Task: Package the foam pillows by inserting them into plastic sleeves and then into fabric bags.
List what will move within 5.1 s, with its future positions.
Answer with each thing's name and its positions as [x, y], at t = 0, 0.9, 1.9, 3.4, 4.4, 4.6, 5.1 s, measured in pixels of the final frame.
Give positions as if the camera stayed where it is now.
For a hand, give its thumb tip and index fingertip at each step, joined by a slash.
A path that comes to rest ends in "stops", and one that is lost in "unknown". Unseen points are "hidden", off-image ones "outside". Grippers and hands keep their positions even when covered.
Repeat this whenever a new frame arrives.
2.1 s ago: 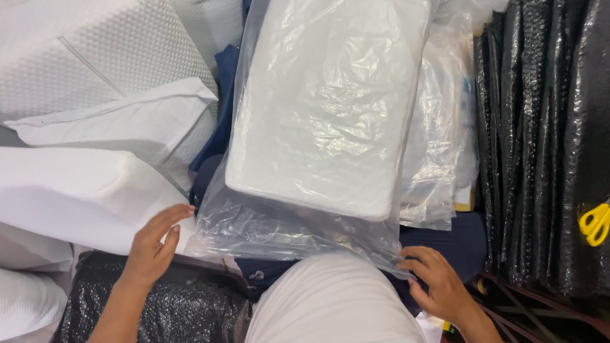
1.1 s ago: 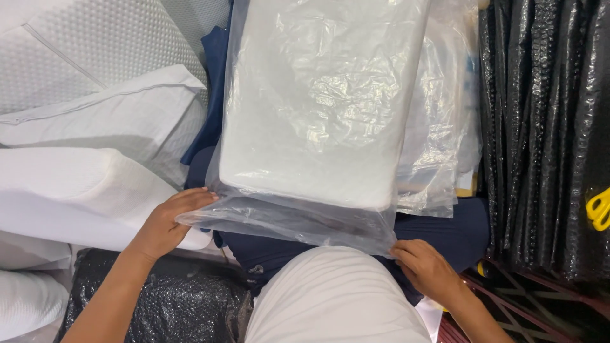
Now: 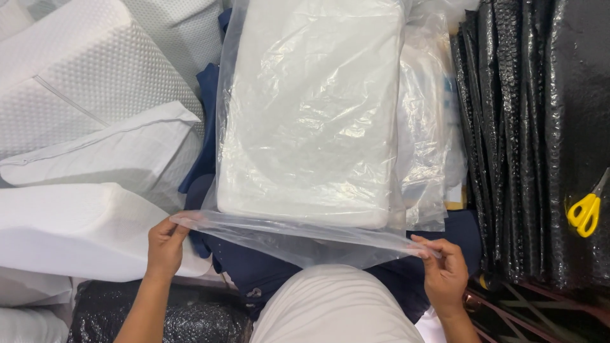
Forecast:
white foam pillow in clear plastic sleeve: [310, 112] [314, 106] [351, 98] [357, 102] [352, 103] stops
left hand: [189, 219]/[198, 215] [207, 179]/[222, 174] [228, 166]/[233, 164] [292, 203]/[291, 190] [238, 183]/[247, 183] [232, 186]/[238, 181] [242, 215]/[240, 209]
right hand: [423, 251]/[429, 245] [420, 179]/[410, 182] [476, 187]/[462, 191] [416, 214]/[418, 212] [446, 230]/[440, 213] [451, 216]/[451, 214] [474, 248]/[480, 198]

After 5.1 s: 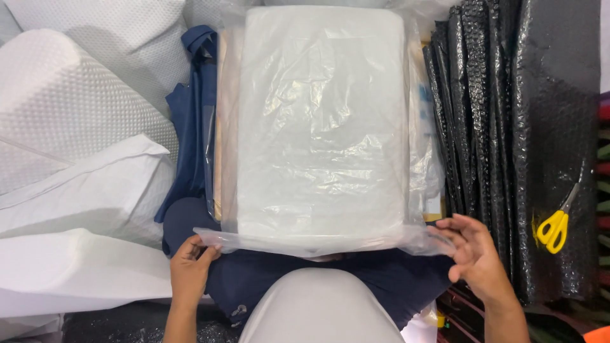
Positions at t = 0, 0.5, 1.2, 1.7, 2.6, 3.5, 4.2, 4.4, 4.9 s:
left hand: [218, 245]/[216, 239] [202, 239]/[203, 237] [202, 235]/[204, 231] [192, 231]/[199, 226] [166, 228]/[174, 224] [231, 225]/[229, 222] [289, 244]/[284, 223] [285, 246]/[280, 229] [279, 247]/[278, 230]
right hand: [446, 272]/[453, 218] [427, 235]/[425, 232] [425, 244]/[435, 236] [430, 251]/[427, 249] [457, 218]/[450, 225] [373, 234]/[379, 213] [380, 225]/[380, 221] [379, 223]/[382, 219] [378, 222]/[383, 216]

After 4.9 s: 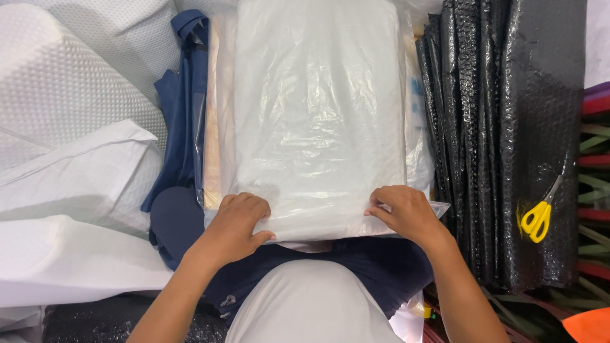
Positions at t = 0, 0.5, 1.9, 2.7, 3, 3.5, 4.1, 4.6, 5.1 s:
white foam pillow in clear plastic sleeve: [319, 117] [319, 120] [329, 108] stops
yellow-handled scissors: [542, 209] [542, 209] [542, 209] [529, 202] [523, 201] [572, 243] [559, 234] [545, 249] [507, 244]
piece of clear tape: hidden hidden hidden hidden hidden [592, 188] [537, 214] [518, 198] [518, 197]
left hand: [269, 235]/[268, 219] [269, 212]/[264, 207] unknown
right hand: [368, 211]/[373, 205] [371, 213]/[373, 208] [407, 174]/[412, 167] [512, 207]/[525, 220] [512, 214]/[519, 222] [553, 253]/[579, 256] [535, 223]/[571, 243] [525, 245]/[549, 249] [495, 263]/[510, 264]

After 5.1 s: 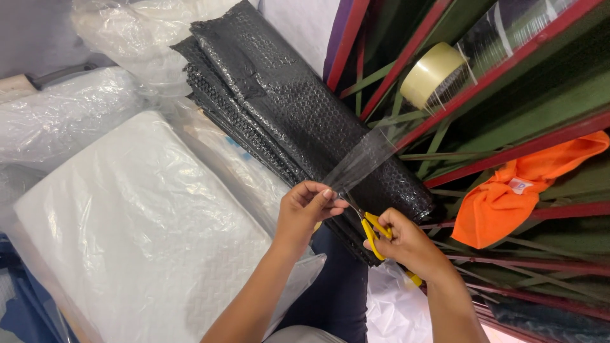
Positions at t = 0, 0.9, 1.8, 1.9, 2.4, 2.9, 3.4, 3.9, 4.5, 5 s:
white foam pillow in clear plastic sleeve: [152, 238] [152, 238] [152, 238] [152, 238] [152, 238] [152, 238] [152, 238] [152, 238] [152, 238] [168, 236]
yellow-handled scissors: [367, 221] [359, 212] [357, 204] [354, 195] [365, 168] stops
piece of clear tape: [330, 191] [330, 192] [333, 206] [326, 205] [285, 238] [243, 286] [221, 312] [212, 316] [233, 301] [245, 292]
left hand: [330, 192]/[331, 195] [330, 191]/[331, 190] [334, 201]/[333, 203] [326, 201]/[326, 202] [284, 232]/[286, 232] [245, 285]/[246, 284] [217, 310]/[218, 310] [208, 312]/[208, 313] outside/[173, 337] outside
right hand: [372, 242]/[381, 234] [365, 231]/[367, 221] [364, 224]/[373, 213] [360, 215]/[375, 198] [375, 180]/[385, 167] [253, 284]/[244, 291] [226, 313]/[226, 319] [220, 315]/[206, 322] [233, 319]/[236, 309] [251, 297]/[244, 294]

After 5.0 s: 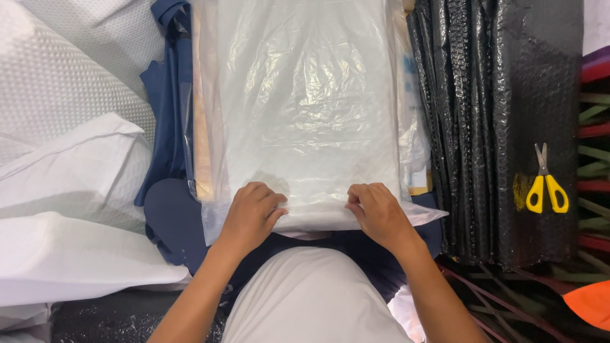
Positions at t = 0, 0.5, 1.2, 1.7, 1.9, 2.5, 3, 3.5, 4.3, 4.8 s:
piece of clear tape: [351, 196] [350, 180] [347, 174] [348, 173] [349, 171] [350, 170] [350, 167] [352, 164] [315, 177] [314, 176]
left hand: [283, 211]/[284, 202] [279, 197]/[283, 191] [281, 186]/[279, 184] [283, 187]/[292, 182] [293, 189]/[302, 183] [295, 189]/[303, 179] [295, 185]/[307, 181] stops
right hand: [350, 204]/[351, 197] [348, 186]/[352, 177] [344, 179]/[349, 169] [341, 177]/[350, 166] [341, 176]/[350, 165] [343, 175]/[351, 163] [343, 174]/[351, 158] [343, 175]/[354, 160] [319, 181]/[321, 177] [319, 179]/[319, 176]

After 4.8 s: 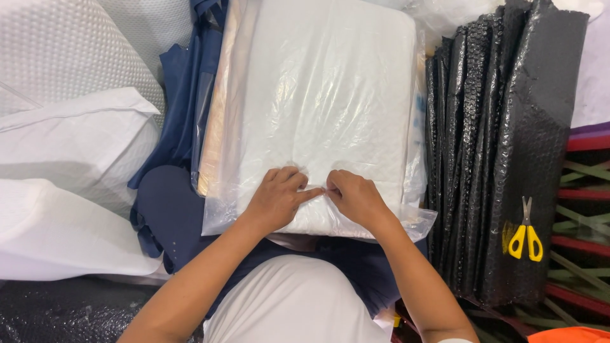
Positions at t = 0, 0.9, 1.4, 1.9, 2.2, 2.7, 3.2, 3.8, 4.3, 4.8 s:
white foam pillow in clear plastic sleeve: [325, 112] [328, 116] [328, 117] [330, 125] [324, 133] [327, 133] [344, 120] [318, 59] [292, 128] [291, 129]
piece of clear tape: [327, 190] [335, 177] hidden hidden hidden hidden hidden hidden hidden hidden
left hand: [300, 196]/[317, 192] [303, 196]/[319, 195] [296, 195]/[318, 190] [257, 177]/[269, 171] [252, 172]/[236, 144] [260, 130]/[240, 120] [258, 124]/[248, 114] [199, 56]/[223, 45] [119, 132]/[131, 104] [169, 117]/[148, 103]
right hand: [331, 194]/[331, 191] [334, 184]/[339, 165] [363, 194]/[369, 191] [393, 189]/[401, 177] [392, 182]/[394, 178] [389, 143]/[391, 138] [410, 145]/[424, 126] [352, 161]/[371, 125] [411, 173]/[426, 165] [381, 174]/[400, 166]

